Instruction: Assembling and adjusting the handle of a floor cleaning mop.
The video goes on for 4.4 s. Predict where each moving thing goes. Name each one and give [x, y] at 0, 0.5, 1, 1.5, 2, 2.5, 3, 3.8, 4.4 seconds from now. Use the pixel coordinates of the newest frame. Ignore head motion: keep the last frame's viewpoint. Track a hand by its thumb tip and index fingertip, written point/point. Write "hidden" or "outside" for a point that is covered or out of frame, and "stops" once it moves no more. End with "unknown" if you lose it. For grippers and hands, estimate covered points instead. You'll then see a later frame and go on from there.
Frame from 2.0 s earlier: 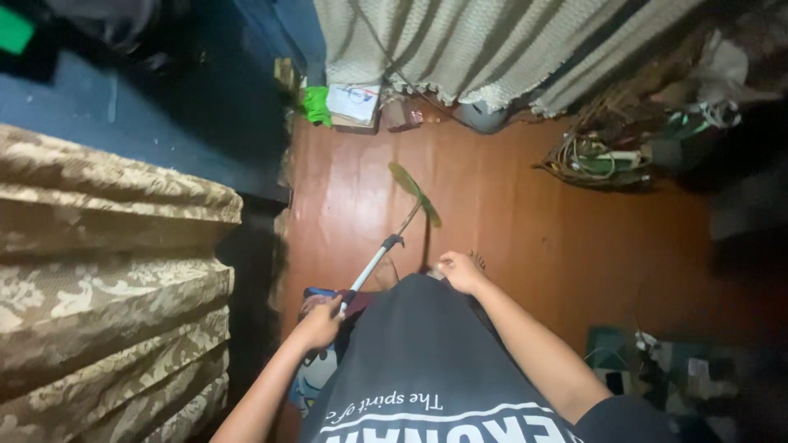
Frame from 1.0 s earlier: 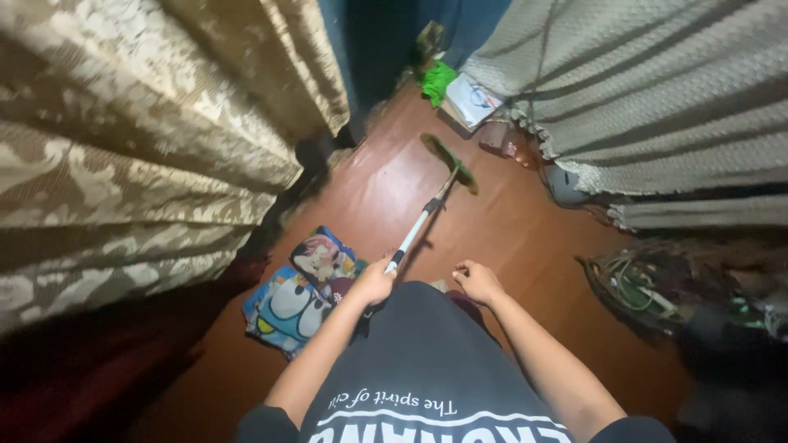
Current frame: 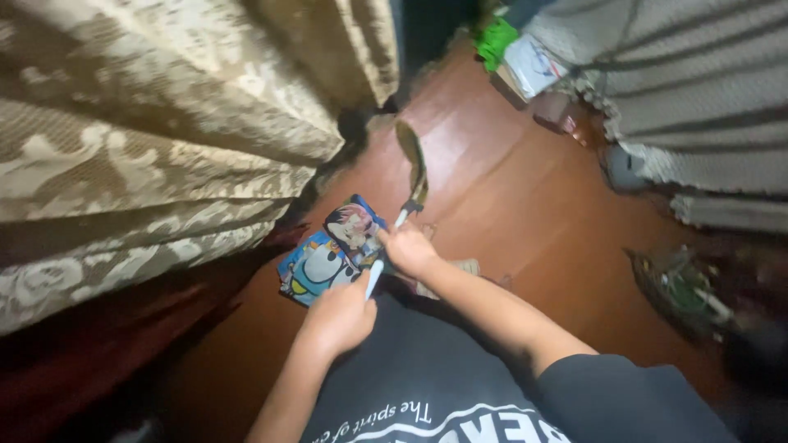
green-headed mop with white handle: [403, 217] [569, 259] [654, 338] [585, 277] [446, 216] [484, 183] [634, 269] [620, 352] [647, 231]
left hand: [370, 303]/[365, 282] [534, 298]/[522, 290] [623, 359]/[616, 342] [573, 298]/[557, 287] [476, 276]/[468, 231] [504, 245]/[512, 201] [613, 335]/[646, 308] [584, 347]/[576, 330] [612, 275]/[594, 274]
right hand: [389, 247]/[386, 240] [536, 266]/[535, 264] [614, 332]/[611, 329] [601, 340]/[596, 319] [525, 257]/[506, 237] [554, 228]/[536, 209] [664, 357]/[661, 333] [599, 423]/[616, 411] [564, 247]/[560, 228]

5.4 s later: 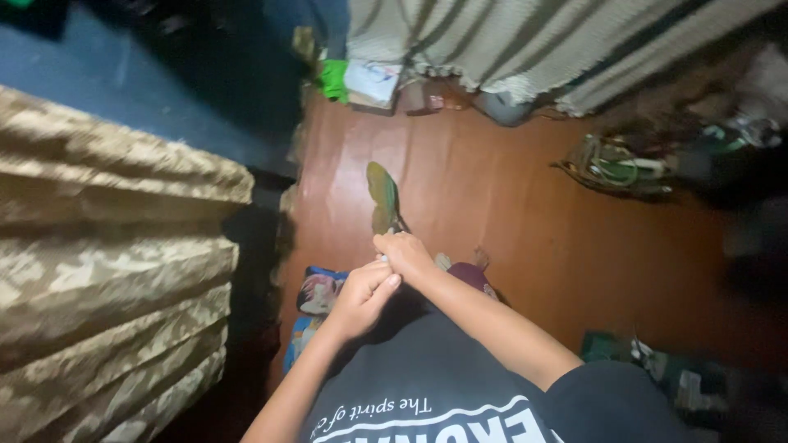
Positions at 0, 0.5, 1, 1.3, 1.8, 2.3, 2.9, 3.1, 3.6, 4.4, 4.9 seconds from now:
green-headed mop with white handle: [392, 230] [554, 230] [579, 232] [529, 235] [331, 279] [307, 244] [470, 207] [527, 215] [595, 240] [503, 252] [319, 308]
left hand: [396, 277]/[394, 283] [556, 268]/[544, 275] [534, 249]/[528, 263] [467, 257]/[480, 260] [322, 372]/[329, 382] [302, 312]/[300, 327] [447, 258]/[430, 267] [506, 264]/[487, 270] [553, 260]/[541, 271] [440, 293]/[447, 294] [303, 435]/[298, 442]
right hand: [379, 255]/[384, 251] [515, 255]/[525, 251] [527, 245]/[532, 239] [475, 259]/[469, 246] [342, 330]/[330, 324] [329, 285]/[323, 279] [439, 243]/[437, 237] [487, 242]/[486, 241] [522, 256]/[527, 247] [458, 275]/[448, 267] [332, 369]/[325, 364]

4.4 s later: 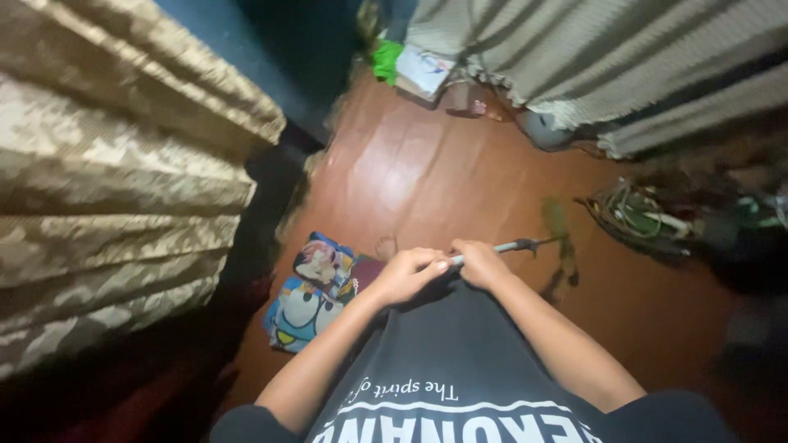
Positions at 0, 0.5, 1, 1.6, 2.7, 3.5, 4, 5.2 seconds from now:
green-headed mop with white handle: [512, 246] [324, 249] [318, 202] [441, 190] [573, 277] [593, 279] [441, 251] [384, 164]
left hand: [444, 263]/[449, 269] [281, 355]/[272, 363] [286, 293]/[284, 304] [396, 246]/[383, 247] [531, 315]/[503, 310] [534, 293]/[513, 291] [383, 334]/[373, 345] [348, 214]/[343, 234]
right hand: [461, 261]/[454, 251] [318, 314]/[313, 308] [325, 253]/[327, 250] [420, 226]/[414, 219] [521, 284]/[519, 286] [540, 281]/[530, 277] [411, 297]/[398, 287] [374, 203]/[371, 198]

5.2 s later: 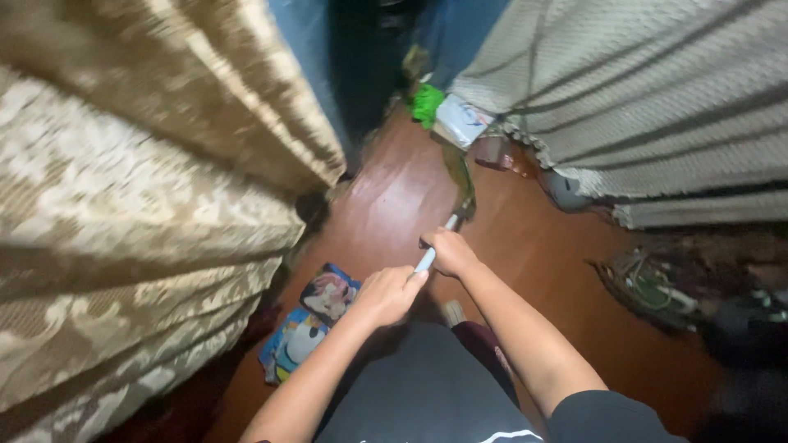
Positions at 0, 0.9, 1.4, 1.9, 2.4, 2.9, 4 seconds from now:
green-headed mop with white handle: [452, 221] [636, 317] [635, 367] [666, 379] [677, 383] [656, 363] [353, 263]
left hand: [423, 272]/[410, 287] [593, 348]/[561, 343] [618, 391]/[601, 381] [657, 408]/[626, 393] [648, 396]/[626, 384] [604, 373]/[577, 367] [369, 369]/[364, 372]
right hand: [429, 253]/[425, 247] [578, 320]/[574, 322] [583, 357]/[579, 356] [596, 362]/[590, 361] [606, 366]/[603, 364] [603, 357]/[593, 350] [361, 302]/[355, 298]

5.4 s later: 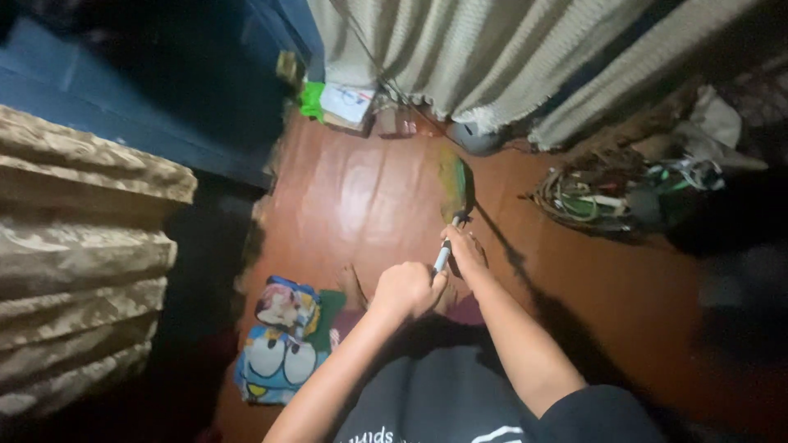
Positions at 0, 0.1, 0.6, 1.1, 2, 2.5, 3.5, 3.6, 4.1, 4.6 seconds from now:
green-headed mop with white handle: [454, 224] [476, 234] [485, 266] [486, 320] outside outside outside outside outside outside
left hand: [445, 273]/[426, 288] [466, 287]/[447, 300] [467, 348]/[458, 348] outside/[487, 434] outside outside outside outside outside outside
right hand: [449, 228]/[442, 238] [467, 239]/[459, 250] [472, 281]/[477, 264] [474, 318]/[479, 318] outside outside outside outside outside outside

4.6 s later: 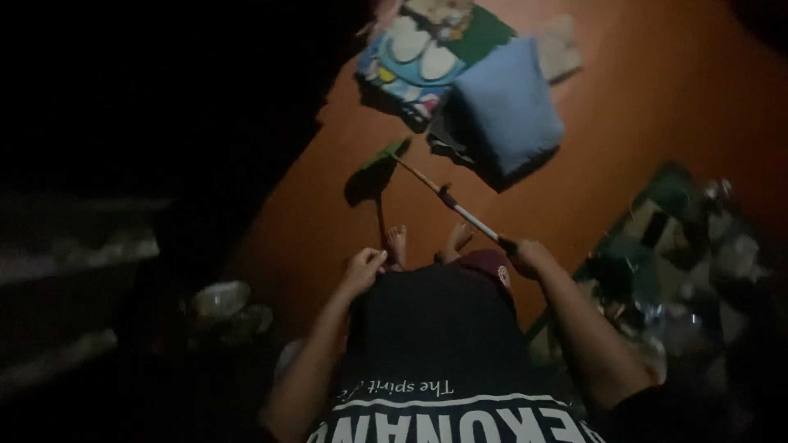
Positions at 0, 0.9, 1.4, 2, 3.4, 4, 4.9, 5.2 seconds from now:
green-headed mop with white handle: [452, 203] [539, 323] [621, 272] [677, 219] outside outside outside outside
left hand: [385, 252]/[384, 257] [528, 282]/[508, 277] [582, 240]/[559, 239] [599, 207]/[574, 203] outside/[757, 130] [781, 45]/[771, 31] outside [703, 74]/[701, 51]
right hand: [509, 249]/[498, 233] [570, 391]/[559, 378] [644, 341]/[634, 331] [657, 284]/[654, 271] [758, 141]/[770, 120] outside/[777, 124] outside outside

